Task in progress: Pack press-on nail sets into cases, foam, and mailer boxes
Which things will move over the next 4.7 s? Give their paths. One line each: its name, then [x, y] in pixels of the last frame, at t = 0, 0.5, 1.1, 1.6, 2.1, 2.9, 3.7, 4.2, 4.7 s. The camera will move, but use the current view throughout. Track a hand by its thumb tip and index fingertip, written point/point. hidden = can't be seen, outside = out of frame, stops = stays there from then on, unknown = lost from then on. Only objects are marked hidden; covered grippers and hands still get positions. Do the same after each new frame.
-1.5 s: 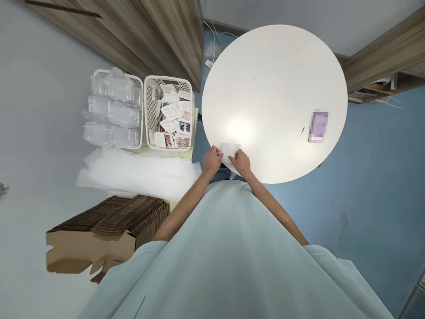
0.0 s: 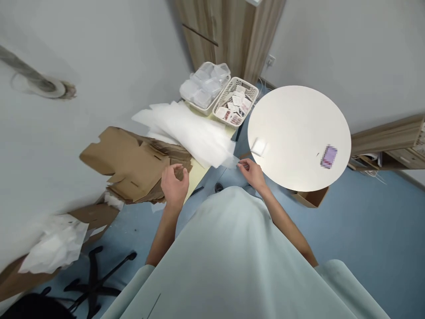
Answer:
brown cardboard mailer box: [129, 162] [129, 162] [128, 163] [110, 158] [247, 122] [289, 157] stops
left hand: [185, 169]/[182, 167] [161, 174]/[162, 171] [157, 175]/[162, 169] [114, 175]/[117, 162] [249, 151]/[260, 144] [280, 173]/[288, 172] [271, 167]/[273, 162] [271, 162]/[275, 153] [269, 157]/[266, 152]
right hand: [239, 165]/[238, 164] [195, 173]/[194, 171] [177, 181]/[171, 171] [175, 177]/[173, 164] [279, 139]/[286, 134] unknown

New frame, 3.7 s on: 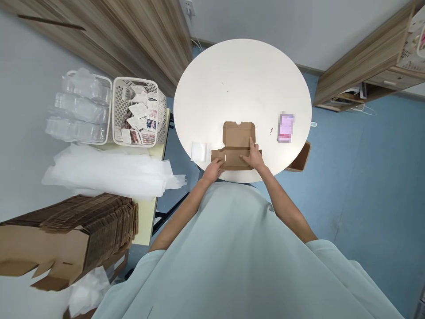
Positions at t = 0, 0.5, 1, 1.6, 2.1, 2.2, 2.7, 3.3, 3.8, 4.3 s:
left hand: [224, 170]/[226, 162] [222, 164]/[224, 151] [216, 161]/[212, 155] [227, 161]/[224, 159] [226, 162]/[225, 162] [226, 162]/[225, 163] [224, 163]/[224, 163] [224, 163]/[225, 163] [226, 162]/[223, 164] [201, 154]/[193, 152]
right hand: [241, 156]/[250, 136] [243, 168]/[247, 147] [243, 168]/[246, 148] [243, 169]/[245, 146] [240, 169]/[245, 148] [239, 169]/[245, 148] [259, 163]/[260, 160] [250, 161]/[251, 162] [251, 161]/[252, 163] [256, 166]/[256, 168]

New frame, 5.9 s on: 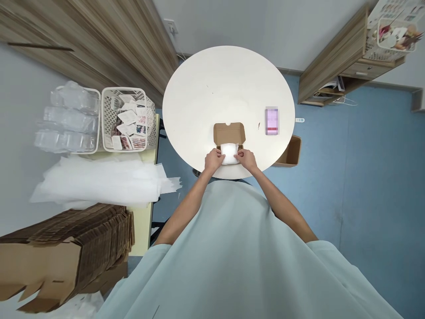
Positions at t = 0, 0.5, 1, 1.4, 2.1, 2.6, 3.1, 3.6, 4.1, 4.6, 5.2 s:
brown cardboard mailer box: [229, 142] [229, 142] [229, 142] [228, 142] [230, 145] [231, 150] [232, 154] [231, 154] [230, 152] [229, 152] [230, 158]
left hand: [223, 156]/[222, 153] [225, 162]/[225, 157] [226, 163]/[227, 157] [215, 141]/[205, 131] [220, 151]/[214, 136] [217, 163]/[218, 152] [219, 168]/[219, 160] [217, 166]/[220, 161] [218, 164]/[219, 158] [217, 163]/[217, 156] [218, 159]/[216, 154]
right hand: [235, 156]/[236, 156] [237, 159]/[235, 157] [235, 161]/[234, 159] [240, 135]/[245, 129] [242, 151]/[242, 138] [243, 164]/[243, 155] [241, 167]/[241, 164] [243, 166]/[243, 161] [243, 163]/[241, 160] [241, 162]/[239, 158] [242, 157]/[242, 153]

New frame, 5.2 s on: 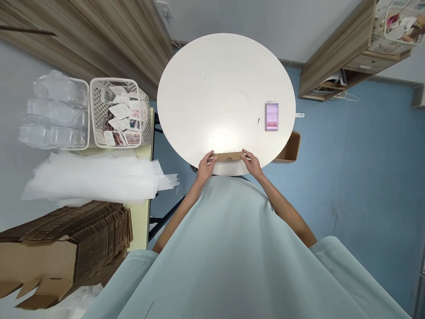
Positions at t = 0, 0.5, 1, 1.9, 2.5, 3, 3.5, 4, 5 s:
brown cardboard mailer box: [229, 156] [229, 156] [230, 157] [260, 167] [300, 174] [314, 153] [297, 140] [273, 138] [289, 134]
left hand: [216, 156]/[214, 151] [216, 156]/[216, 153] [218, 160]/[216, 156] [252, 179]/[248, 177] [292, 180]/[284, 178] [305, 158]/[299, 155] [298, 143]/[296, 142] [280, 136]/[279, 136] [337, 136]/[330, 139]
right hand: [241, 154]/[241, 150] [241, 154]/[240, 151] [244, 156]/[242, 152] [278, 177]/[274, 172] [319, 184]/[316, 183] [327, 159]/[326, 159] [293, 144]/[295, 145] [272, 141]/[274, 140] [331, 137]/[324, 139]

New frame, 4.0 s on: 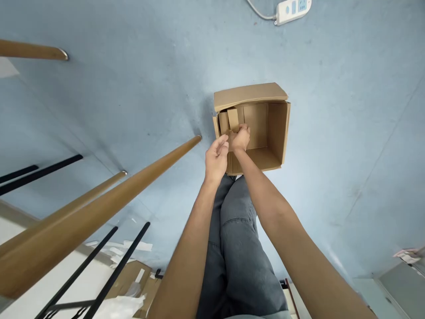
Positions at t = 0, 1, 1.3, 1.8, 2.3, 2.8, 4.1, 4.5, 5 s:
brown cardboard mailer box: [233, 120] [241, 150] [241, 150] hidden hidden hidden hidden hidden hidden

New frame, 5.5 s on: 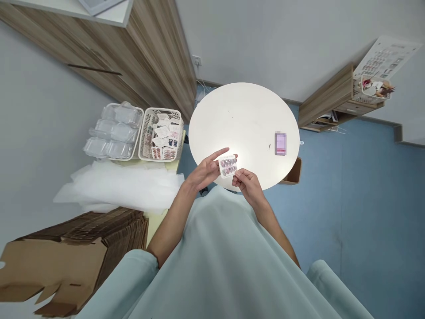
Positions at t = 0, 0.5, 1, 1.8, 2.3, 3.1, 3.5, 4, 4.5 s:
card of pink press-on nails: [228, 166] [221, 159] [219, 161] [219, 163] [219, 164] [216, 169] [220, 166] [223, 171] [225, 173]
left hand: [218, 163]/[230, 150] [222, 161]/[220, 144] [213, 156]/[210, 149] [217, 161]/[219, 151] [211, 158]/[208, 152] [209, 163]/[220, 154] [211, 162]/[211, 161] [215, 176]/[216, 173] [219, 183]/[218, 176]
right hand: [236, 170]/[235, 179] [223, 170]/[227, 172] [227, 166]/[228, 172] [224, 167]/[226, 171] [226, 167]/[228, 172] [222, 172]/[224, 180] [227, 169]/[229, 174] [231, 166]/[231, 168] [233, 168]/[230, 164]

